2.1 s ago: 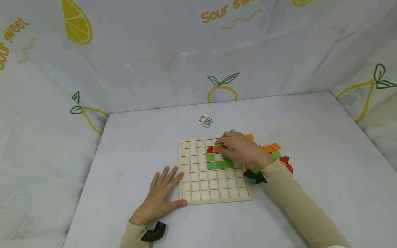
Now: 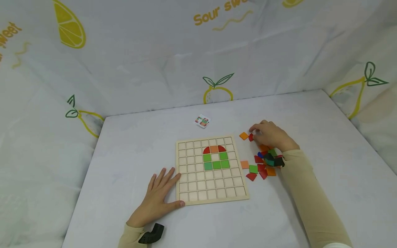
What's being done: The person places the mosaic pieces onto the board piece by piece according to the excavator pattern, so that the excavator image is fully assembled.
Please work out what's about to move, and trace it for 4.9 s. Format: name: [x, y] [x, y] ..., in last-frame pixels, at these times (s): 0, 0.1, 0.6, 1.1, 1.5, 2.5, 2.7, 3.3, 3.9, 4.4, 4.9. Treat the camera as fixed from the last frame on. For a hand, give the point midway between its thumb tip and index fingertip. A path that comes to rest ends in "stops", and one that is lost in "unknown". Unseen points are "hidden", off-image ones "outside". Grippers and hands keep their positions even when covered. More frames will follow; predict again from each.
red quarter-circle tile: [251, 137] [252, 137] [249, 130] [228, 134] [218, 149] [215, 157] stops
blue semicircle tile: [260, 155] [260, 155] [260, 155] [260, 155] [260, 155] [260, 155] [260, 155] [260, 155] [260, 155] [259, 154] [253, 138]
right hand: [257, 136] [256, 137] [254, 133] [236, 136] [226, 149] [223, 154] [228, 148] [241, 134] [259, 142] [260, 144] [255, 140]

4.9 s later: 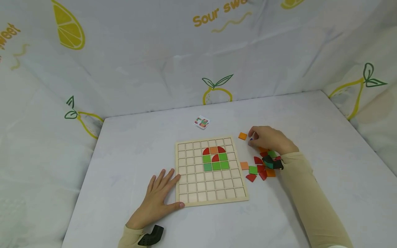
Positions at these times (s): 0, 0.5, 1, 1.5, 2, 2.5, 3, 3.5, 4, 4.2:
blue semicircle tile: [252, 138] [246, 137] [238, 141] [234, 151] [233, 155] stops
right hand: [254, 141] [251, 138] [241, 142] [238, 151] [237, 154] [237, 155] [236, 157] [241, 146] [248, 135] [249, 135]

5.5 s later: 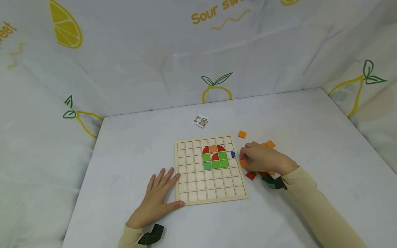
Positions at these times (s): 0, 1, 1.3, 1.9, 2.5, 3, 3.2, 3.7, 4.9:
peach square tile: [244, 163] [234, 162] stops
orange square tile: hidden hidden hidden hidden hidden [263, 147] [263, 147] [263, 147] [254, 141]
right hand: [250, 164] [237, 165] [235, 155] [257, 128] [250, 134] [266, 140] [267, 144] [265, 150] [262, 144]

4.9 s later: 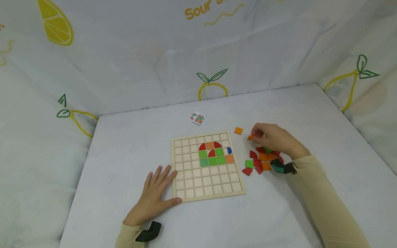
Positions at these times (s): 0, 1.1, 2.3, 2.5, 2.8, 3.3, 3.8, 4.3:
orange square tile: [251, 138] [222, 168] stops
orange square tile: [238, 130] [238, 130] [238, 130] [238, 130] [239, 131] [239, 138] [239, 138] [240, 143]
right hand: [258, 140] [228, 168] [228, 167] [232, 151] [243, 141] [244, 146] stops

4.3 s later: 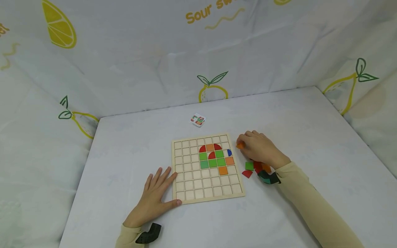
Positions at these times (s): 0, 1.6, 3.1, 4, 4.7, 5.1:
orange square tile: [240, 145] [219, 163] [214, 172] stops
right hand: [244, 148] [224, 164] [222, 168] [264, 144] [266, 141] [265, 141]

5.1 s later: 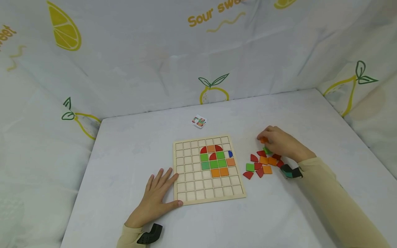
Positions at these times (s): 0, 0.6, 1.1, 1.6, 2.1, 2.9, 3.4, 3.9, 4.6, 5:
orange square tile: [264, 140] [254, 140] [239, 153] [232, 165] [230, 171] [227, 179] stops
right hand: [266, 143] [256, 146] [242, 158] [235, 171] [232, 176] [229, 184] [229, 186] [230, 183] [256, 159] [265, 160]

